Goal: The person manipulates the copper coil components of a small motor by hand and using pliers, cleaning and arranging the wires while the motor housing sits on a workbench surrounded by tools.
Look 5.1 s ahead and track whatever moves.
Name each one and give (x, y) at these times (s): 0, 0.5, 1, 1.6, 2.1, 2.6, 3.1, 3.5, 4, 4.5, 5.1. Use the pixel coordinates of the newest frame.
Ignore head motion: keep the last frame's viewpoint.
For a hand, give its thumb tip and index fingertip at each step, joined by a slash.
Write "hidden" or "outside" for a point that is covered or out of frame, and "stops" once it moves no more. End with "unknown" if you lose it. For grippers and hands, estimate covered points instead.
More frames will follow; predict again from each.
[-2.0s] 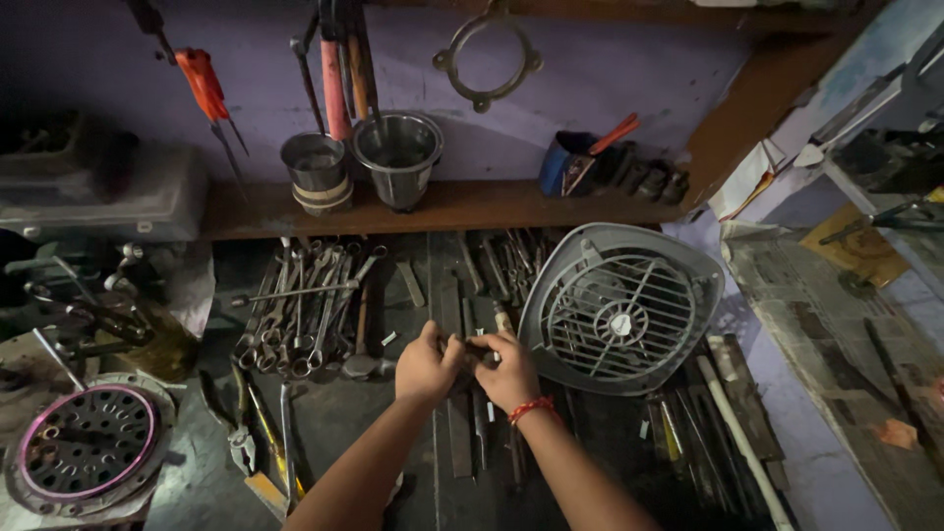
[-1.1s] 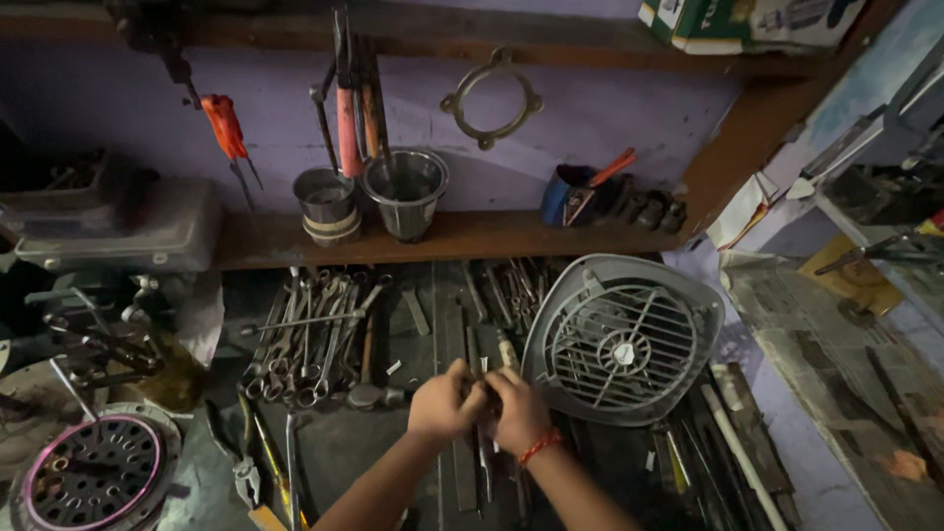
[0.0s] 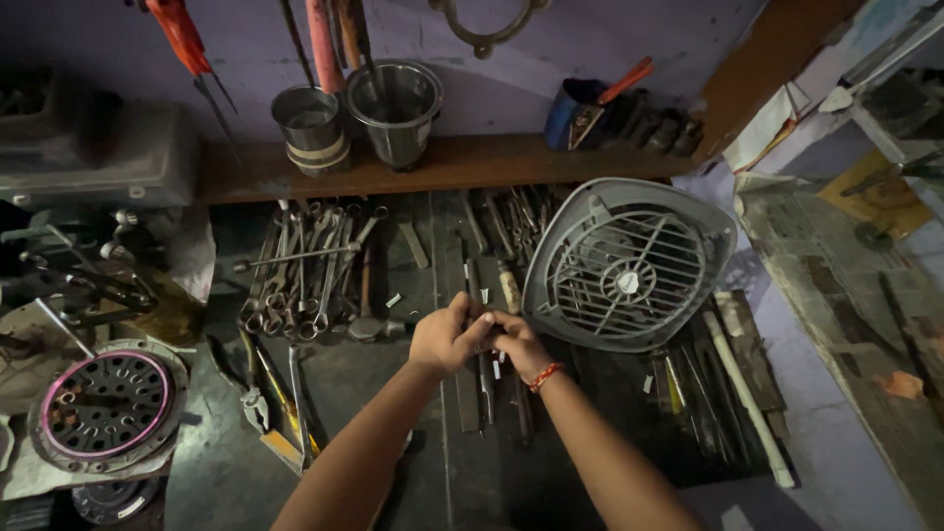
slotted metal motor stator: (478, 327) (481, 330) (474, 328) (474, 325) (468, 323) (468, 325) (469, 324) (480, 334) (476, 352) (472, 358) (472, 361)
red-handled cutting pliers: hidden hidden (543, 364) (543, 364) (543, 364) (502, 341) (529, 348) stops
brown piece of sandpaper: (524, 413) (524, 413) (524, 413) (524, 413) (524, 413) (524, 413) (524, 413) (519, 389) (520, 383) (504, 367) (507, 382)
left hand: (489, 318)/(472, 315) (494, 320)/(473, 316) (486, 319)/(460, 311) (459, 298)/(447, 304) (466, 300)/(446, 305) (459, 296)/(444, 305) (464, 299)/(449, 306) (464, 288)/(454, 299) (470, 384)/(459, 313) (453, 403)/(460, 332) (454, 406)/(456, 335)
right hand: (483, 337)/(472, 321) (475, 348)/(475, 327) (471, 326)/(477, 312) (467, 339)/(473, 330) (459, 336)/(461, 354) (503, 328)/(502, 327) (512, 394)/(520, 371) (512, 405)/(518, 370) (517, 374)/(522, 343) (496, 363)/(504, 336) (500, 371)/(498, 349)

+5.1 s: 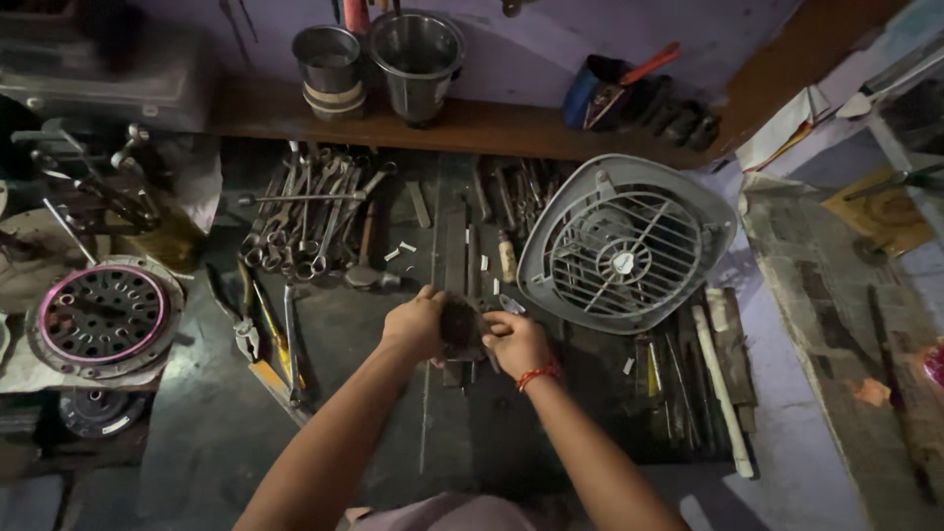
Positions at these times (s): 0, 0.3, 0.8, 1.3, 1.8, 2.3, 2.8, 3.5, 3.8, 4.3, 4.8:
brown piece of sandpaper: (490, 348) (489, 342) (502, 334) (492, 337) (485, 340) (480, 328) (487, 335) (487, 332) (495, 338) (477, 344) hidden
left hand: (436, 367)/(446, 299) (438, 370)/(446, 305) (432, 371)/(445, 305) (452, 353)/(452, 301) (433, 367)/(446, 298) (475, 320)/(481, 316) (481, 352)/(485, 343) (482, 340)/(472, 336) (480, 330)/(475, 320) (453, 364)/(443, 285) (436, 379)/(440, 291)
right hand: (485, 340)/(486, 319) (491, 336)/(493, 322) (510, 331)/(506, 307) (509, 318)/(484, 314) (496, 324)/(493, 320) (500, 326)/(495, 321) (492, 335)/(495, 326) (488, 343)/(486, 333) (513, 329)/(508, 309) (484, 352)/(479, 329) (469, 350)/(457, 328)

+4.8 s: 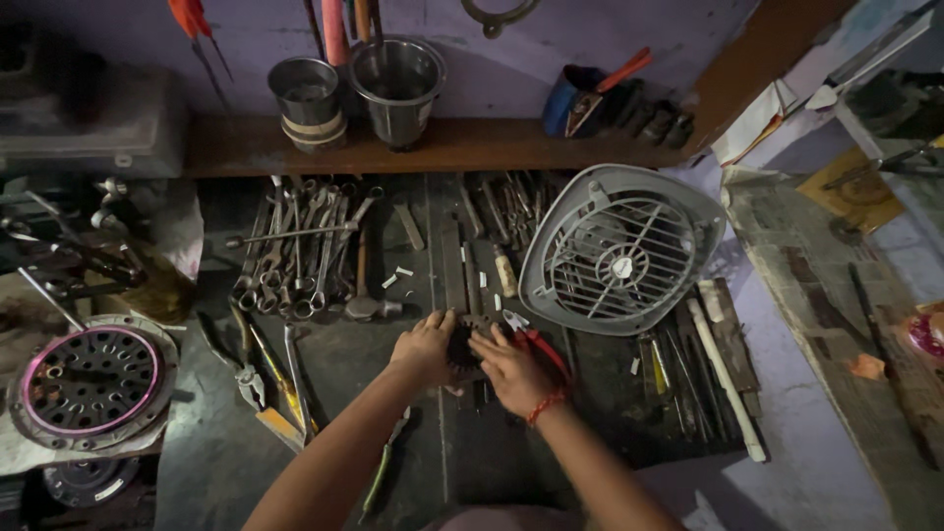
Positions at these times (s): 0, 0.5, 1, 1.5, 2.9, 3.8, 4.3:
left hand: (455, 397)/(449, 307) (462, 401)/(449, 312) (463, 399)/(448, 311) (466, 397)/(448, 311) (437, 361)/(466, 308) (450, 360)/(459, 297) (438, 366)/(461, 295)
right hand: (485, 364)/(471, 343) (456, 342)/(467, 303) (452, 337)/(470, 295) (456, 340)/(475, 301) (487, 380)/(473, 371) (484, 375)/(472, 371) (476, 381)/(460, 374)

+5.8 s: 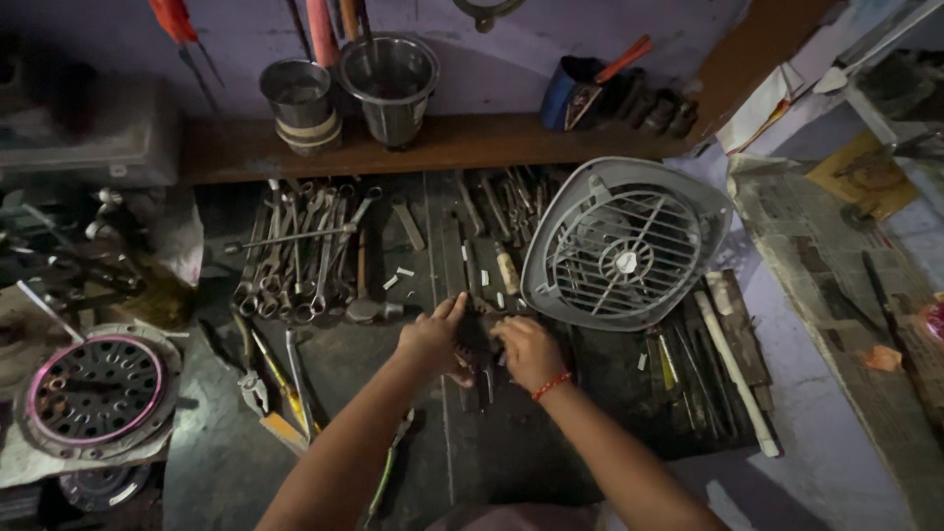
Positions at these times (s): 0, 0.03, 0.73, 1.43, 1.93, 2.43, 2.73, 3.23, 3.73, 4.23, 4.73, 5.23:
brown piece of sandpaper: (497, 347) (496, 347) (482, 355) (491, 350) (470, 372) (470, 366) (470, 361) (465, 352) (495, 348) (523, 345) (549, 342) (497, 337)
left hand: (463, 391)/(460, 289) (465, 390)/(461, 287) (471, 386)/(455, 288) (457, 393)/(455, 291) (450, 382)/(457, 289) (452, 391)/(457, 290) (452, 391)/(458, 290) (454, 388)/(458, 288) (454, 388)/(461, 287) (453, 386)/(461, 291) (466, 354)/(467, 331) (472, 363)/(450, 294)
right hand: (505, 341)/(491, 338) (503, 343)/(491, 340) (492, 369)/(479, 366) (511, 336)/(500, 333) (493, 388)/(479, 385) (499, 362)/(485, 359) (483, 379)/(470, 375) (477, 372)/(463, 354) (498, 353)/(479, 340) (502, 360)/(496, 357) (553, 340)/(547, 333) (501, 349)/(500, 345)

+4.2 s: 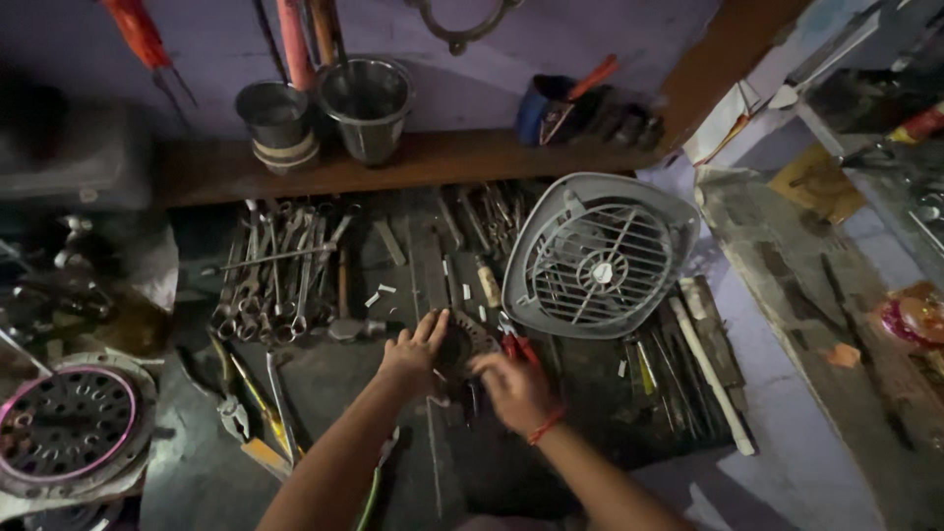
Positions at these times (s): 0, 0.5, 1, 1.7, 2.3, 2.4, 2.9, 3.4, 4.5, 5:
brown piece of sandpaper: (507, 359) (533, 355) (482, 353) (468, 362) (456, 369) hidden hidden hidden hidden (481, 350)
left hand: (440, 404)/(444, 309) (452, 371)/(452, 348) (458, 379)/(433, 313) (422, 360)/(424, 327) (430, 358)/(423, 337) (428, 359)/(422, 342) (428, 352)/(419, 343) (423, 352)/(420, 346) (425, 345)/(425, 320) (426, 351)/(427, 328)
right hand: (487, 375)/(481, 372) (537, 353)/(530, 346) (486, 365)/(484, 360) (468, 376)/(461, 365) (464, 381)/(460, 370) (472, 354)/(468, 346) (462, 382)/(460, 373) (472, 360)/(468, 348) (464, 387)/(460, 375) (476, 364)/(474, 362)

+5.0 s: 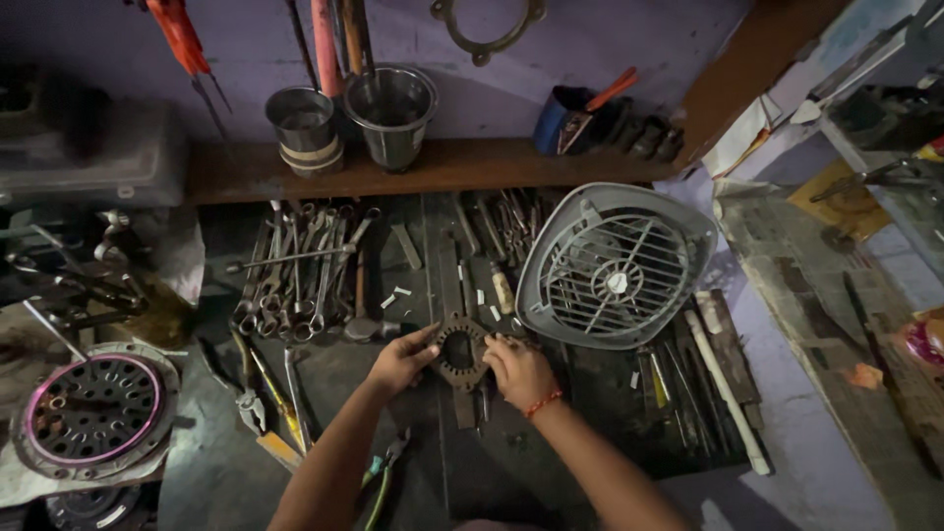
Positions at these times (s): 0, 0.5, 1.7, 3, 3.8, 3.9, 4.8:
brown piece of sandpaper: (490, 351) (472, 369) (462, 377) (474, 371) hidden hidden hidden
left hand: (435, 350)/(437, 327) (434, 352)/(453, 315) (438, 353)/(457, 320) (459, 401)/(459, 317) (473, 397)/(460, 311) (471, 391)/(454, 304) (447, 349)/(453, 302)
right hand: (484, 365)/(483, 363) (477, 387)/(473, 379) (469, 392)/(461, 382) (485, 382)/(474, 365) (485, 352)/(487, 351) (484, 351)/(486, 347) (467, 369)/(468, 353)

